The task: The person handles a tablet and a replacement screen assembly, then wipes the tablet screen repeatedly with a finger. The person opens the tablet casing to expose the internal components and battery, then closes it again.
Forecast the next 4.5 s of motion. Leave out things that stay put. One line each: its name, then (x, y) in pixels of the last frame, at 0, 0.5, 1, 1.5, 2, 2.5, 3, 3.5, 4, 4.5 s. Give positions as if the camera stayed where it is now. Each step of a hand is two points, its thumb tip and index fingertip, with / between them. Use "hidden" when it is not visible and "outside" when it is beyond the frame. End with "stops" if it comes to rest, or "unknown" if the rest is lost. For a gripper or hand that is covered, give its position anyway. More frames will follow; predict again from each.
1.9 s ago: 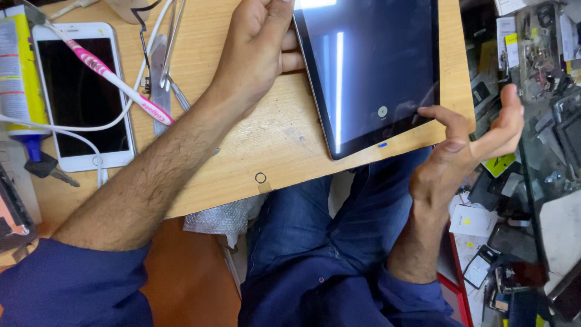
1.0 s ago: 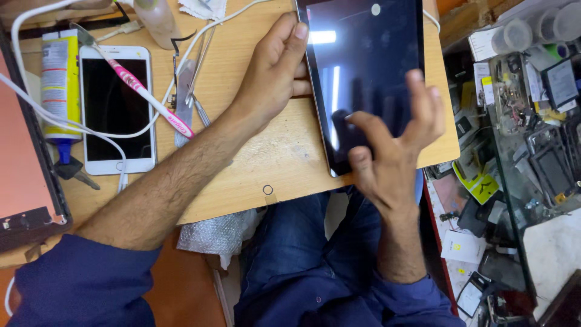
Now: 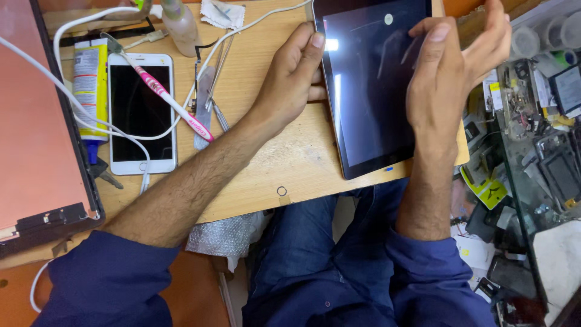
left hand: (319, 36)/(334, 44) (324, 33)/(338, 40) (324, 31)/(343, 33) (322, 35)/(338, 42) (322, 36)/(338, 42) (320, 36)/(337, 40) (317, 38)/(334, 40) (321, 38)/(337, 37) (319, 39)/(336, 39) (318, 40)/(334, 27)
right hand: (415, 41)/(392, 48) (381, 35)/(379, 32) (368, 56)/(368, 35) (398, 43)/(390, 26) (403, 57)/(400, 36) (367, 124)/(371, 91) (395, 141)/(390, 112) (398, 174)/(396, 138) (382, 193)/(382, 153) (417, 177)/(404, 150)

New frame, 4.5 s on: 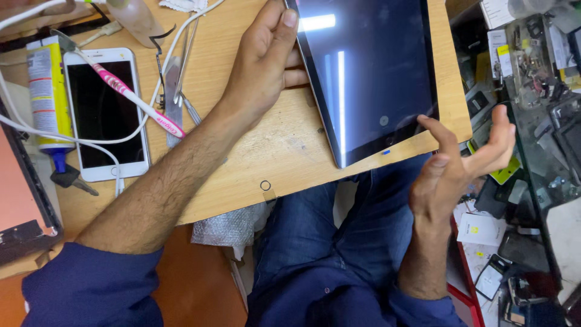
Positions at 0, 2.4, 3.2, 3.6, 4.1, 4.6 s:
tablet with silver body: (365, 64) (356, 74) (357, 77) (357, 64) (366, 61) (368, 67)
black-framed touchscreen glass: (365, 64) (356, 74) (357, 77) (357, 64) (366, 61) (368, 67)
left hand: (288, 16)/outside (287, 18)/outside (291, 19)/(312, 5) (287, 17)/(309, 13) (295, 17)/(314, 16) (297, 19)/(316, 8)

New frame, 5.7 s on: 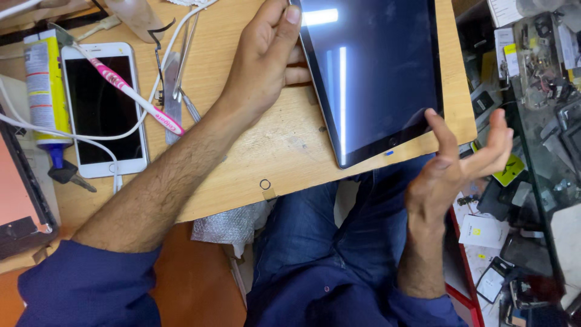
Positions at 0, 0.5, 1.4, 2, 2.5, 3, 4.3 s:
tablet with silver body: (372, 65) (372, 67) (374, 66) (363, 55) (364, 56) (362, 59) (372, 57)
black-framed touchscreen glass: (372, 65) (372, 67) (374, 66) (363, 55) (364, 56) (362, 59) (372, 57)
left hand: (292, 9)/outside (294, 8)/outside (294, 9)/outside (294, 8)/(315, 9) (294, 9)/(315, 8) stops
right hand: (415, 164)/(405, 123) (391, 164)/(384, 128) (411, 69)/(399, 59) (362, 36)/(361, 25) outside (372, 15)/outside (397, 162)/(391, 117)

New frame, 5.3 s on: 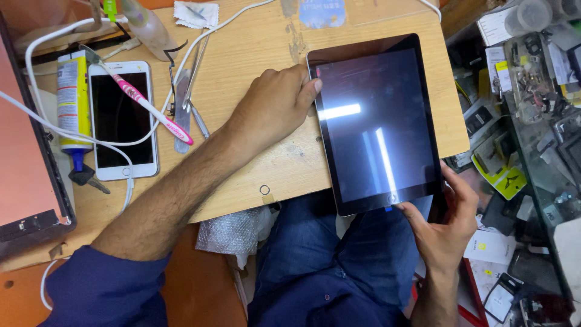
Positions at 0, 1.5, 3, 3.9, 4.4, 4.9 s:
tablet with silver body: (375, 124) (321, 83) stops
black-framed touchscreen glass: (375, 124) (319, 83) (317, 81) (321, 70) outside outside
left hand: (322, 81)/(304, 98) (267, 50)/(235, 102) (236, 111)/(251, 17) (228, 114)/(244, 38) (235, 21)/(231, 25) (217, 6)/outside
right hand: (397, 200)/(447, 168) (402, 75)/(420, 20) (383, 131)/(405, 98) (410, 106)/(423, 84) outside outside

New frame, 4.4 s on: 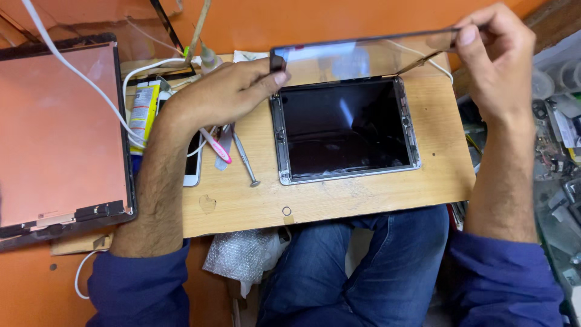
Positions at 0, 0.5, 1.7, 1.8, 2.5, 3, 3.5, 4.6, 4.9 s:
black-framed touchscreen glass: (365, 56) (336, 42) (332, 46) (333, 45) (326, 41) (323, 44) (324, 45) (329, 51) (329, 51)
black LCD panel: (345, 129) (345, 129) (345, 129) (345, 129) (345, 129) (342, 132) (351, 127) (405, 101) (402, 102)
left hand: (279, 83)/(274, 84) (266, 71)/(254, 64) (254, 54)/(271, 97) (249, 59)/(269, 100) (231, 55)/(273, 105) (228, 53)/(271, 107) (239, 45)/(279, 90) (321, 53)/(350, 101) (316, 58)/(350, 103)
right hand: (460, 30)/(458, 31) (407, 52)/(415, 24) (402, 63)/(405, 45) (402, 65)/(405, 47) (411, 71)/(409, 43) (408, 71)/(408, 44) (414, 74)/(409, 47) (424, 158)/(425, 84) (420, 157)/(421, 85)

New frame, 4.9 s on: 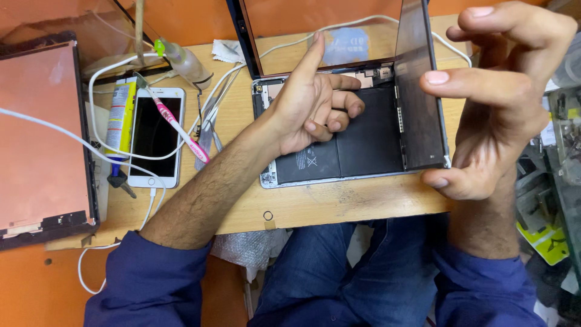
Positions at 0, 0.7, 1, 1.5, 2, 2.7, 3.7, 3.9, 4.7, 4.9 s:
black LCD panel: (419, 89) (417, 91) (419, 92) (419, 100) (423, 102) (428, 107) (438, 108) (441, 107) (397, 98) (420, 122)
left hand: (315, 31)/(361, 84) (336, 39)/(363, 77) (321, 52)/(359, 80) (299, 57)/(364, 82) (294, 62)/(365, 83) (289, 61)/(364, 81) (298, 56)/(360, 77) (308, 51)/(363, 65) (304, 33)/(344, 47) (349, 61)/(388, 64)
right hand: (425, 179)/(438, 80) (425, 182)/(434, 79) (424, 176)/(437, 78) (416, 174)/(433, 82) (422, 173)/(447, 85) (426, 176)/(443, 92) (435, 175)/(451, 92) (438, 174)/(459, 85) (551, 170)/(502, 120) (553, 189)/(481, 130)

